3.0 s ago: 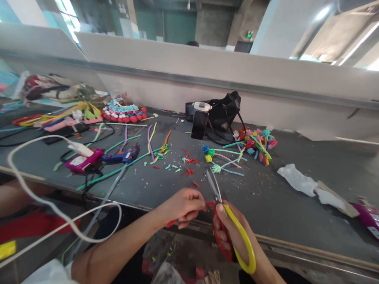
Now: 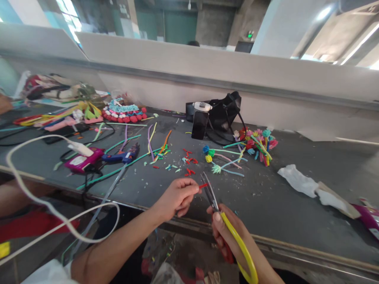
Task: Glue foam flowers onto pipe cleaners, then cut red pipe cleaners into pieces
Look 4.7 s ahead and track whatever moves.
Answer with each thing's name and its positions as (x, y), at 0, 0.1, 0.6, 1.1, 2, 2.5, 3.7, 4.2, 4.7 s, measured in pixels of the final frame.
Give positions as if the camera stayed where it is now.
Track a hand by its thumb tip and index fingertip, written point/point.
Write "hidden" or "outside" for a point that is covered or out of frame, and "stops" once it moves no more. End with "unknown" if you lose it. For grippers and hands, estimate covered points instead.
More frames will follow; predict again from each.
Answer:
scissors with yellow and red handles: (223, 221) (223, 223) (222, 224) (221, 222) (230, 216) (225, 221) (222, 223) (222, 222) (228, 213)
long red pipe cleaner: (199, 188) (200, 190) (202, 190) (201, 191) (203, 191) (200, 184) (203, 191) (202, 191) (212, 215)
left hand: (202, 187)/(201, 193) (202, 189)/(202, 194) (203, 191)/(202, 195) (202, 191)/(201, 197) (204, 193)/(201, 198) (199, 184)/(199, 190) (205, 191)/(202, 196) (205, 191)/(202, 197) (220, 218)/(211, 221)
right hand: (214, 212)/(208, 214) (213, 213)/(207, 216) (212, 213)/(207, 217) (210, 211)/(211, 222) (221, 205)/(216, 205) (216, 211)/(209, 213) (213, 213)/(209, 218) (212, 210)/(212, 221) (214, 208)/(214, 204)

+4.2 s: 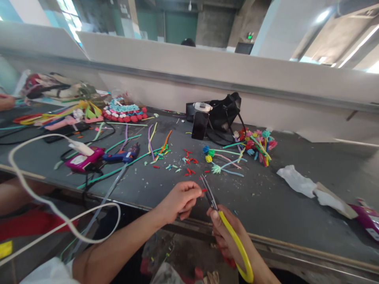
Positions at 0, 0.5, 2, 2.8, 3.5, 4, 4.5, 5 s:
scissors with yellow and red handles: (221, 221) (227, 213) (221, 223) (230, 211) (227, 216) (219, 223) (219, 223) (220, 217)
long red pipe cleaner: (203, 191) (212, 214) (204, 190) (212, 214) (206, 189) (205, 190) (204, 191) hidden
left hand: (205, 190)/(202, 196) (220, 217)/(211, 220) (206, 192)/(203, 196) (214, 212)/(206, 213) (205, 191)/(199, 195) (204, 191)/(198, 195) (204, 193)/(199, 196) (199, 181)/(192, 188)
right hand: (212, 209)/(212, 220) (214, 207)/(214, 204) (211, 212)/(207, 218) (217, 205)/(218, 199) (218, 205)/(211, 207) (211, 213)/(206, 221) (210, 213)/(207, 218) (210, 205)/(211, 215)

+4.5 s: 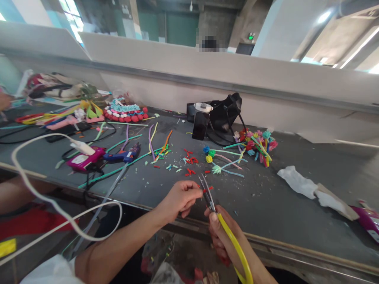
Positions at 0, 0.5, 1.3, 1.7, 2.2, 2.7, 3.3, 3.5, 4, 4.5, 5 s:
scissors with yellow and red handles: (220, 223) (221, 217) (239, 211) (236, 208) (237, 208) (238, 211) (240, 214) (224, 204) (209, 201) stops
short red pipe cleaner piece: (156, 166) (156, 166) (156, 166) (156, 166) (156, 166) (162, 165) (168, 162) (193, 160) (198, 162) stops
left hand: (205, 193)/(199, 196) (199, 181)/(193, 188) (175, 170)/(176, 179) (178, 171)/(181, 176) (183, 179)/(179, 190) (153, 167)/(157, 164) (168, 164)/(169, 167) (194, 161)/(193, 166) (200, 164)/(197, 166) stops
right hand: (211, 213)/(207, 218) (211, 205)/(211, 215) (234, 217)/(234, 200) (233, 214)/(233, 199) (234, 216)/(235, 200) (234, 216)/(236, 200) (233, 218)/(241, 200) (216, 205)/(224, 189) (202, 202)/(210, 187) stops

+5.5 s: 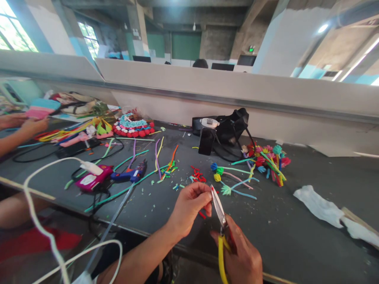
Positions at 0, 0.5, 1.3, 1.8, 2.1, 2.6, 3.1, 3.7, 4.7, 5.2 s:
scissors with yellow and red handles: (223, 235) (225, 235) (245, 223) (249, 222) (227, 235) (222, 236) (223, 235) (222, 235) (220, 237) (244, 223)
short red pipe cleaner piece: (212, 189) (213, 190) (226, 221) (229, 217) (214, 193) (212, 192) (213, 192) (212, 191) (212, 192) (220, 206)
left hand: (214, 193)/(212, 196) (216, 195)/(212, 197) (227, 228)/(225, 223) (226, 220)/(227, 228) (215, 197)/(210, 199) (214, 197)/(213, 197) (214, 198)/(212, 201) (213, 196)/(212, 200) (213, 197)/(210, 202) (221, 211)/(219, 214)
right hand: (216, 235)/(224, 217) (217, 235)/(223, 218) (231, 221)/(238, 206) (236, 218)/(243, 204) (217, 231)/(226, 218) (214, 231)/(223, 219) (215, 232)/(224, 219) (213, 232)/(223, 220) (213, 232)/(220, 219) (228, 218)/(234, 204)

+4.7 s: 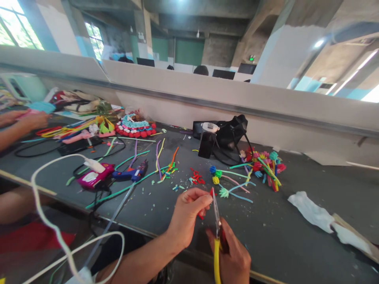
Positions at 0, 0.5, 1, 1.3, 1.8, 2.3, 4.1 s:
scissors with yellow and red handles: (218, 237) (240, 223) (243, 218) (244, 216) (225, 230) (213, 233) (230, 228)
short red pipe cleaner piece: (212, 192) (219, 205) (222, 216) (222, 216) (209, 195) (205, 191) hidden
left hand: (213, 197)/(210, 202) (220, 210)/(218, 213) (223, 218)/(222, 223) (222, 216)/(221, 224) (211, 197)/(207, 200) (208, 194)/(204, 198) (173, 191)/(174, 193)
right hand: (211, 232)/(218, 219) (226, 218)/(232, 205) (227, 212)/(234, 201) (227, 211)/(233, 200) (215, 223)/(221, 214) (205, 230)/(212, 219) (219, 220)/(219, 217)

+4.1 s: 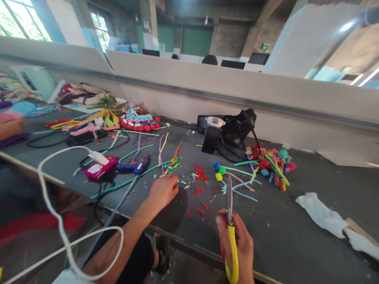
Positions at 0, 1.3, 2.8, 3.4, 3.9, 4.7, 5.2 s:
scissors with yellow and red handles: (230, 226) (219, 230) (245, 228) (242, 226) (231, 227) (215, 229) (217, 229)
short red pipe cleaner piece: hidden (208, 185) (224, 222) (226, 222) (217, 205) (207, 189) (207, 190)
left hand: (174, 186)/(176, 187) (209, 186)/(207, 189) (223, 226)/(222, 226) (222, 228)/(225, 229) (216, 208)/(215, 212) (208, 192)/(207, 195) (209, 194)/(207, 198)
right hand: (220, 218)/(220, 214) (210, 224)/(218, 215) (230, 220)/(235, 209) (230, 217)/(234, 211) unknown

